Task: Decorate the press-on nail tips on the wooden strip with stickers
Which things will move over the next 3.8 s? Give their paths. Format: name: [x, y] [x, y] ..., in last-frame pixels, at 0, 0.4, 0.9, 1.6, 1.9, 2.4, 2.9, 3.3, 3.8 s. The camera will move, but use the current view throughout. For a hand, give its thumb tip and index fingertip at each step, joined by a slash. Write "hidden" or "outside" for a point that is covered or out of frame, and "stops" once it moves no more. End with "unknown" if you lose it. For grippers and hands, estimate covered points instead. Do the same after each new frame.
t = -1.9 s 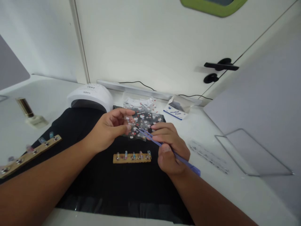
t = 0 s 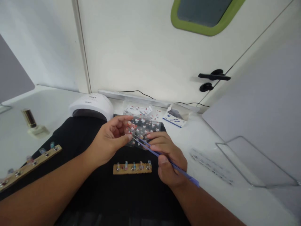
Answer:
left hand: [135, 136]/[134, 118] [135, 136]/[133, 121] [135, 140]/[136, 124] [135, 139]/[137, 123] [134, 140]/[138, 124] [135, 140]/[139, 126] [131, 135]/[136, 126] stops
right hand: [158, 155]/[150, 150] [162, 154]/[152, 148] [159, 153]/[149, 148] [160, 150]/[148, 148] [160, 150]/[149, 146] [160, 149]/[149, 146] [158, 150]/[147, 147] stops

